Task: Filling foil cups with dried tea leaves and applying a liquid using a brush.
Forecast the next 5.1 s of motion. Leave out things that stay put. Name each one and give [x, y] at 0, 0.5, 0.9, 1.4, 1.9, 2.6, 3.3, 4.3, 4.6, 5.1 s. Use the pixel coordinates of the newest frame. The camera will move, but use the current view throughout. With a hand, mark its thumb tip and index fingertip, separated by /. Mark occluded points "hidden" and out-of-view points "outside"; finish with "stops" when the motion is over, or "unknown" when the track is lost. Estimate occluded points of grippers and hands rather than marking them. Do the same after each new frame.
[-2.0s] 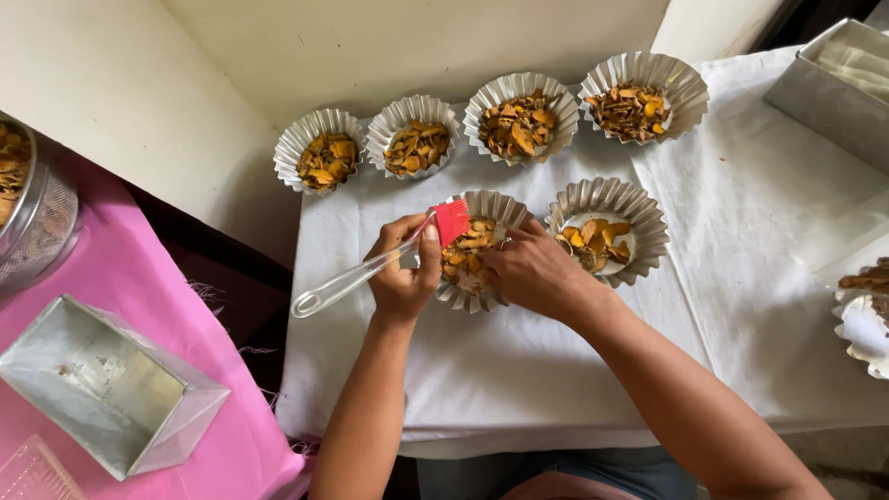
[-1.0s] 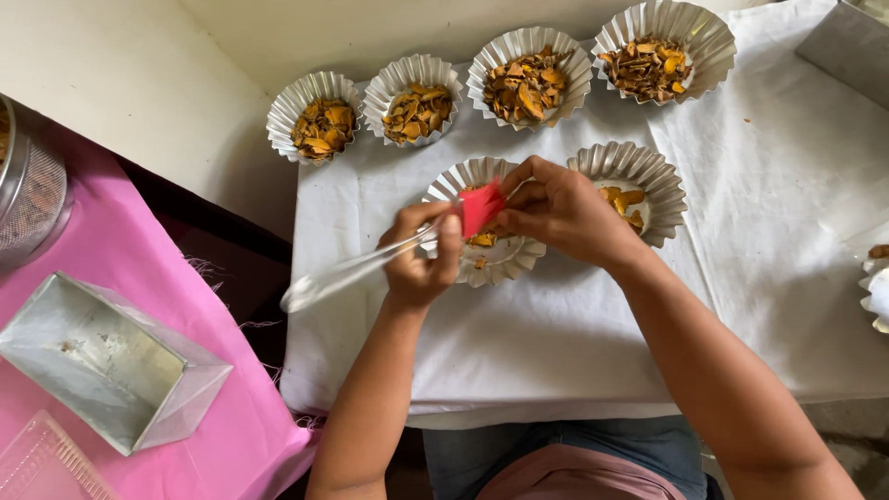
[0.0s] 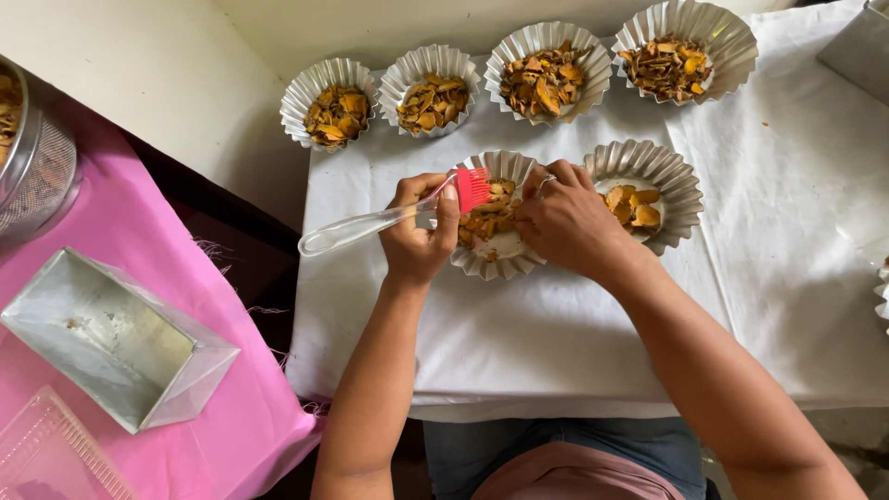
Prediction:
red silicone brush with clear handle: [400, 214] [435, 223] [408, 218] [398, 218] [405, 239] [417, 213] [399, 213] [415, 212] [389, 208] [396, 209]
left hand: [448, 189]/[445, 181] [480, 201]/[478, 191] [455, 195]/[450, 180] [444, 188]/[440, 180] [445, 204]/[437, 192] [466, 196]/[463, 185] [446, 188]/[442, 178] [462, 196]/[460, 185] [433, 181]/[430, 172] [439, 182]/[435, 174]
right hand: [523, 229]/[531, 225] [535, 199]/[537, 203] [608, 185]/[647, 198] [499, 237]/[503, 228] [519, 197]/[514, 192] [629, 185]/[646, 191] [520, 218]/[525, 215] [628, 190]/[659, 198] [515, 210]/[513, 190] [506, 221]/[512, 217]

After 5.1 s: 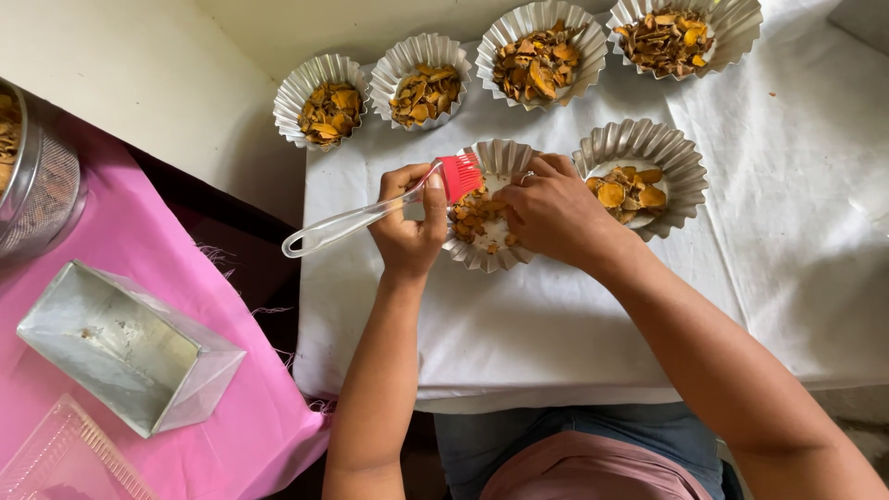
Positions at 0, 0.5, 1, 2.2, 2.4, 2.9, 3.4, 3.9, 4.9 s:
red silicone brush with clear handle: [389, 207] [390, 237] [402, 209] [392, 240] [426, 235] [409, 211] [401, 210] [400, 210] [390, 214]
left hand: [431, 177]/[427, 169] [440, 206]/[430, 195] [446, 185]/[441, 172] [438, 207]/[425, 194] [482, 207]/[475, 195] [454, 190]/[449, 178] [447, 183]/[443, 174] [446, 182]/[444, 173] [432, 188]/[428, 179]
right hand: [504, 212]/[510, 207] [515, 194]/[506, 170] [649, 171]/[646, 164] [521, 194]/[522, 193] [525, 184]/[519, 188] [641, 168]/[650, 175] [523, 242]/[515, 226] [517, 234]/[522, 224] [527, 171]/[524, 182]

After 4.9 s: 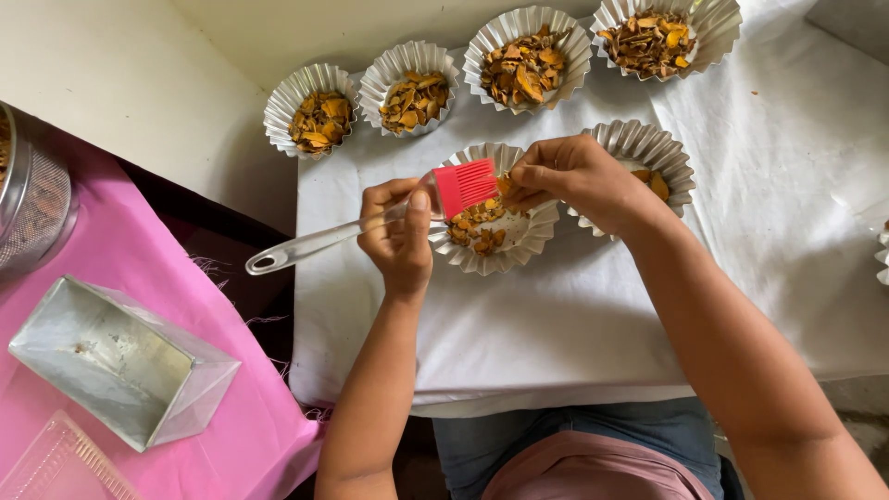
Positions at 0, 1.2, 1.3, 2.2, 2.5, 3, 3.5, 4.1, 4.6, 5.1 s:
red silicone brush with clear handle: [378, 221] [387, 210] [384, 210] [380, 210] [379, 212] [378, 226] [417, 215] [406, 207] [380, 210] [383, 210]
pinch of dried orange slices: hidden hidden hidden hidden [500, 188] [505, 178] [507, 167] hidden hidden hidden
left hand: [419, 194]/[415, 185] [436, 190]/[433, 182] [433, 184]/[430, 180] [426, 184]/[423, 178] [428, 184]/[425, 178] [424, 195]/[419, 185] [469, 206]/[468, 203] [453, 199]/[451, 196] [425, 185]/[424, 182] [429, 185]/[428, 184]
right hand: [513, 175]/[510, 185] [596, 147]/[590, 133] [564, 170]/[561, 141] [502, 218]/[501, 211] [518, 196]/[509, 185] [520, 186]/[511, 177] [515, 178]/[513, 169] [630, 171]/[631, 171] [508, 227]/[492, 199] [502, 218]/[508, 209]

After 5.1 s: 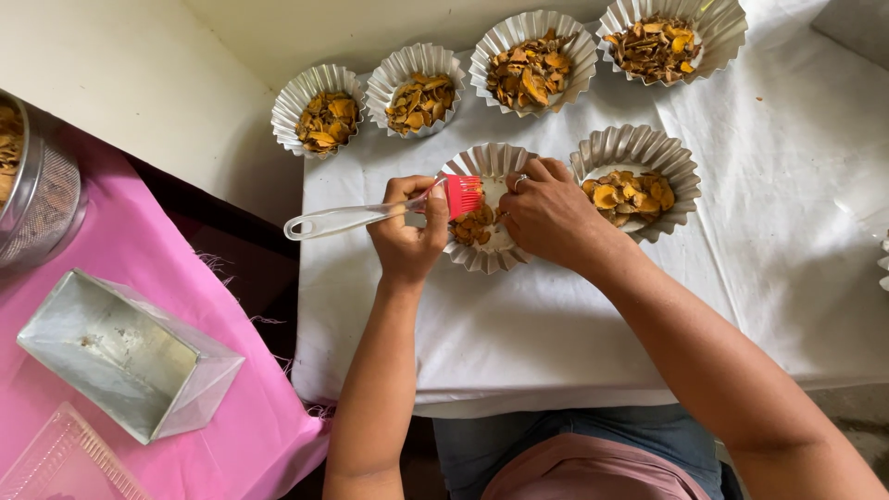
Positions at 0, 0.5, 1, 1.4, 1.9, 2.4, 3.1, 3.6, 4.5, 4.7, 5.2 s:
red silicone brush with clear handle: [389, 211] [379, 225] [401, 219] [387, 214] [424, 218] [408, 211] [408, 214] [408, 213] [415, 216] [452, 221] [372, 213]
left hand: [434, 187]/[433, 186] [431, 196]/[426, 190] [449, 200]/[449, 196] [426, 186]/[426, 183] [474, 202]/[475, 196] [455, 193]/[453, 190] [456, 195]/[454, 192] [454, 195]/[453, 191] [463, 203]/[460, 196] [502, 219]/[505, 207] [423, 185]/[421, 176]
right hand: [506, 221]/[512, 212] [513, 197]/[513, 201] [544, 169]/[544, 174] [621, 170]/[654, 178] [536, 198]/[540, 176] [514, 236]/[525, 210] [523, 230]/[527, 211] [520, 219]/[528, 218] [606, 163]/[593, 161] [620, 166]/[616, 168] [491, 237]/[501, 201]

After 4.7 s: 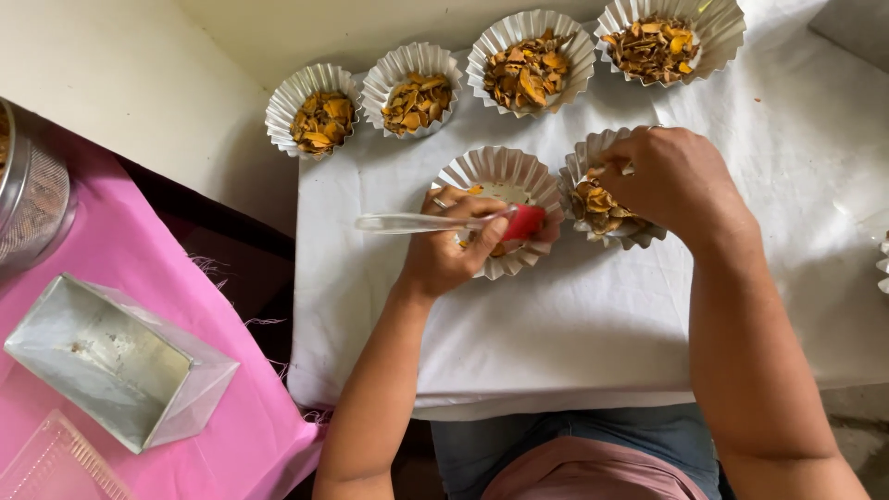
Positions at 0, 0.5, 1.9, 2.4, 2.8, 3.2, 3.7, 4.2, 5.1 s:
red silicone brush with clear handle: [450, 224] [369, 215] [402, 230] [391, 225] [395, 223] [399, 218] [375, 220] [374, 220] [396, 236]
pinch of dried orange slices: hidden hidden [519, 186] [525, 178] [595, 177] hidden hidden hidden hidden
left hand: [500, 221]/[503, 210] [420, 187]/[418, 178] [443, 198]/[441, 191] [440, 196]/[439, 193] [445, 201]/[444, 191] [443, 195]/[444, 194] [420, 187]/[420, 188] [422, 187]/[422, 186] [448, 205]/[445, 202]
right hand: [619, 169]/[615, 170] [489, 239]/[499, 202] [519, 171]/[510, 166] [527, 164]/[517, 158] [606, 171]/[613, 171] [514, 200]/[517, 190] [505, 231]/[502, 230] [520, 242]/[523, 236] [505, 188]/[500, 182]

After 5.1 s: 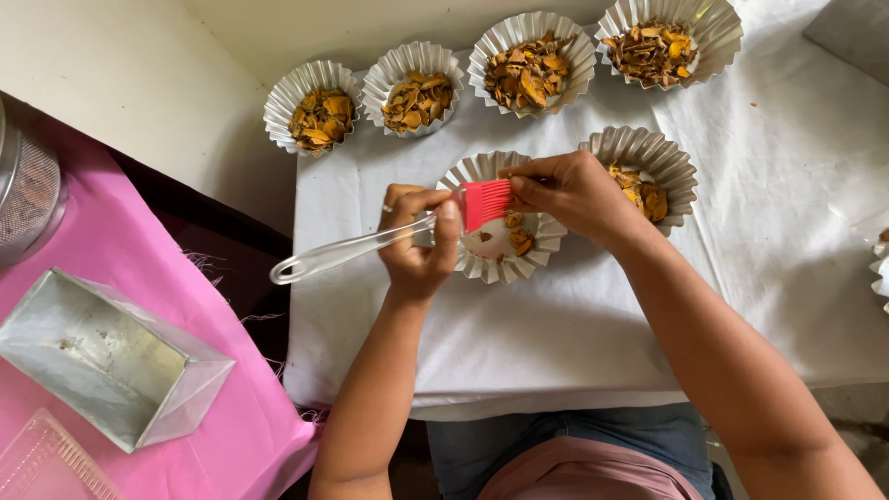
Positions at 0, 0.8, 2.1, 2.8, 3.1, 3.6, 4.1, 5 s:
red silicone brush with clear handle: [397, 233] [390, 216] [449, 210] [419, 197] [399, 199] [380, 198] [373, 202] [375, 205]
pinch of dried orange slices: [511, 187] [563, 151] hidden hidden hidden hidden hidden hidden
pinch of dried orange slices: hidden hidden hidden [518, 209] [507, 210] [502, 207] [496, 205] [526, 164]
left hand: [450, 203]/[447, 200] [441, 188]/[438, 187] [498, 215]/[490, 211] [464, 209]/[459, 210] [450, 194]/[445, 198] [431, 184]/[429, 189] [427, 182]/[426, 185] [422, 180]/[422, 181]
right hand: [505, 187]/[500, 181] [561, 150]/[559, 140] [603, 152]/[604, 134] [557, 163]/[554, 153] [500, 223]/[505, 200] [510, 224]/[510, 214] [506, 207]/[500, 200] [529, 162]/[521, 153]

